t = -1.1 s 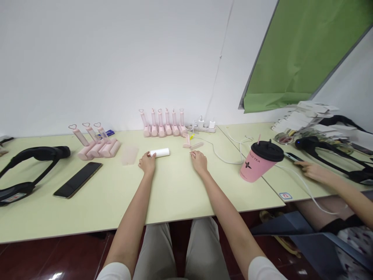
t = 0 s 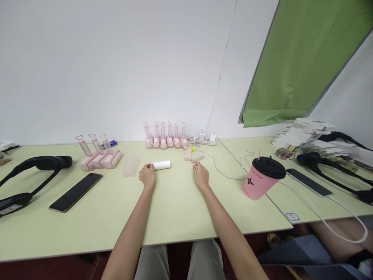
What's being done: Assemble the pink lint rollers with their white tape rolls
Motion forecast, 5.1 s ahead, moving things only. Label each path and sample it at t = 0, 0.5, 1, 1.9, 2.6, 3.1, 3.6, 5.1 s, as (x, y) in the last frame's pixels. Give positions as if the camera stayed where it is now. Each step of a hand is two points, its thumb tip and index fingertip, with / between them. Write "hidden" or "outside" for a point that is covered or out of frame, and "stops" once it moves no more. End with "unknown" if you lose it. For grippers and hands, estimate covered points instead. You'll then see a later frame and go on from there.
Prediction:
translucent heart-loop handle: (199, 158) (199, 158) (199, 158) (199, 158) (190, 162) (181, 165) (187, 175) (184, 172)
left hand: (151, 165)/(150, 165) (149, 165)/(142, 164) (149, 166)/(144, 164) (148, 164)/(146, 165) (157, 162)/(154, 157) (179, 174)/(177, 177) (180, 178)/(179, 178) (180, 177)/(177, 180)

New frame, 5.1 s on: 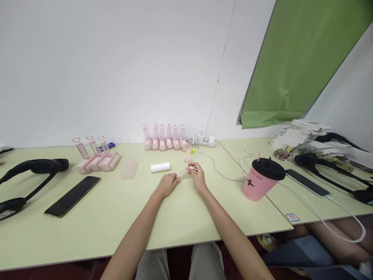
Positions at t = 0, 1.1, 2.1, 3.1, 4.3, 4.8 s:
translucent heart-loop handle: (184, 173) (183, 176) (183, 178) (183, 181) (193, 175) (194, 174)
left hand: (180, 179)/(177, 182) (178, 180)/(174, 181) (178, 180)/(177, 179) (177, 184)/(176, 181) (183, 177)/(184, 177) unknown
right hand: (189, 168)/(188, 166) (188, 171)/(187, 170) (192, 174)/(190, 175) (192, 177)/(190, 179) (197, 175)/(197, 176) (199, 174)/(198, 175)

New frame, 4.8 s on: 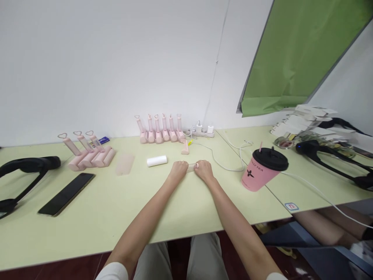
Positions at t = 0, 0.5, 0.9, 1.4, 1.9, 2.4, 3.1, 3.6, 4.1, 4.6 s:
white tape roll: (157, 161) (157, 161) (157, 161) (160, 159) (161, 157) (176, 161) (182, 157) (185, 159) (191, 161) (188, 166)
translucent heart-loop handle: (191, 167) (184, 175) (180, 173) (193, 158) (193, 162) stops
pink roller frame: (185, 149) (185, 149) (185, 149) (185, 149) (184, 146) (185, 169) (177, 164) (181, 168) (187, 169) (188, 173)
right hand: (197, 165)/(197, 167) (194, 169)/(194, 171) (187, 167)/(187, 165) (201, 160)/(201, 155) (181, 156)/(180, 147) (189, 158)/(185, 156) (181, 162)/(182, 152) (185, 163)/(184, 153) (192, 165)/(189, 158) (188, 171)/(184, 162)

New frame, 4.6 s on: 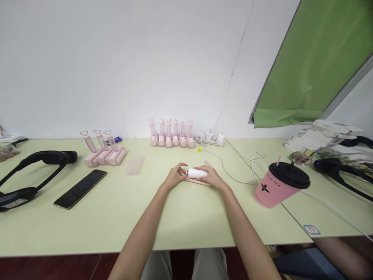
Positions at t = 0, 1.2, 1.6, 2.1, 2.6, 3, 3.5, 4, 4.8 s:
white tape roll: (198, 173) (195, 166) (191, 167) (196, 170) (206, 171) (211, 170) (204, 171) (202, 170) (178, 165)
pink roller frame: (197, 181) (198, 173) (196, 168) (198, 181) (211, 181) (213, 182) (204, 181) (202, 179) (184, 167)
left hand: (188, 179)/(188, 166) (192, 176)/(187, 163) (195, 175)/(191, 158) (202, 177)/(195, 164) (211, 179)/(205, 167) (215, 179)/(210, 167) (205, 179)/(203, 164) (201, 181)/(199, 168) (184, 162)/(181, 161)
right hand: (198, 179)/(194, 169) (206, 163)/(202, 156) (195, 169)/(195, 162) (202, 164)/(199, 163) (211, 164)/(210, 163) (217, 163)/(216, 163) (209, 163)/(207, 160) (207, 164)/(203, 160) (209, 169)/(209, 161)

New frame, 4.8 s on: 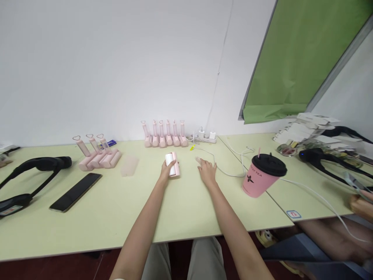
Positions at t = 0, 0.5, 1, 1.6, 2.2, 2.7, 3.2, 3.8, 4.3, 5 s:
white tape roll: (171, 163) (170, 165) (173, 167) (174, 168) (171, 167) (172, 165) (175, 167) (177, 165) (131, 155) (119, 156)
translucent heart-loop handle: (200, 162) (182, 166) (185, 171) (185, 168) (184, 170) (186, 169) (186, 169) (188, 169) (125, 139) (114, 143)
pink roller frame: (177, 165) (175, 166) (178, 169) (179, 171) (177, 170) (178, 169) (179, 169) (182, 166) (130, 151) (119, 153)
translucent roller cover: (129, 166) (129, 166) (129, 166) (129, 166) (124, 170) (165, 167) (174, 168) (175, 166) (132, 157) (121, 158)
left hand: (176, 160)/(174, 160) (173, 160)/(172, 160) (177, 164)/(175, 161) (178, 164)/(176, 164) (142, 159)/(129, 153) (165, 162)/(163, 157) (175, 167)/(169, 157) (178, 174)/(184, 167) (132, 155)/(125, 153) (124, 155)/(115, 152)
right hand: (201, 165)/(201, 158) (187, 169)/(184, 164) (186, 173)/(185, 168) (187, 170)/(183, 166) (185, 171)/(183, 166) (185, 171)/(183, 167) (186, 171)/(185, 167) (187, 170)/(187, 164) (192, 165)/(190, 157) (193, 164)/(189, 159)

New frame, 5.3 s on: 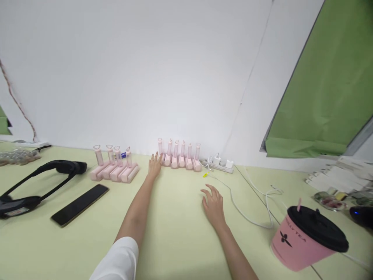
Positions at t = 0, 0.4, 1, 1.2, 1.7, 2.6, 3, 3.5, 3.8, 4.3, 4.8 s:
pink roller head with tape roll: (161, 159) (160, 160) (169, 186) (181, 189) (187, 195) (185, 196) (182, 198) (186, 196) (189, 192) (171, 186) (163, 189)
translucent heart-loop handle: (160, 147) (158, 149) (178, 185) (189, 196) (199, 198) (198, 201) (195, 202) (198, 202) (220, 191) (191, 202) (192, 211)
translucent roller cover: (161, 162) (160, 162) (168, 188) (180, 190) (183, 194) (143, 187) stops
left hand: (160, 163)/(162, 154) (159, 166)/(160, 162) (163, 197)/(167, 194) (183, 204)/(187, 200) (183, 188)/(184, 186) (171, 183)/(164, 172) (190, 195)/(184, 189) (193, 196)/(188, 186) (186, 197)/(187, 186) (175, 188)/(171, 177) (187, 207)/(187, 208)
right hand: (207, 197)/(202, 190) (207, 199)/(201, 197) (199, 200)/(195, 190) (191, 208)/(188, 194) (199, 199)/(198, 193) (197, 201)/(196, 195) (198, 203)/(200, 200) (202, 205)/(202, 208) (220, 198)/(217, 201) (205, 205)/(197, 199) (195, 210)/(196, 210)

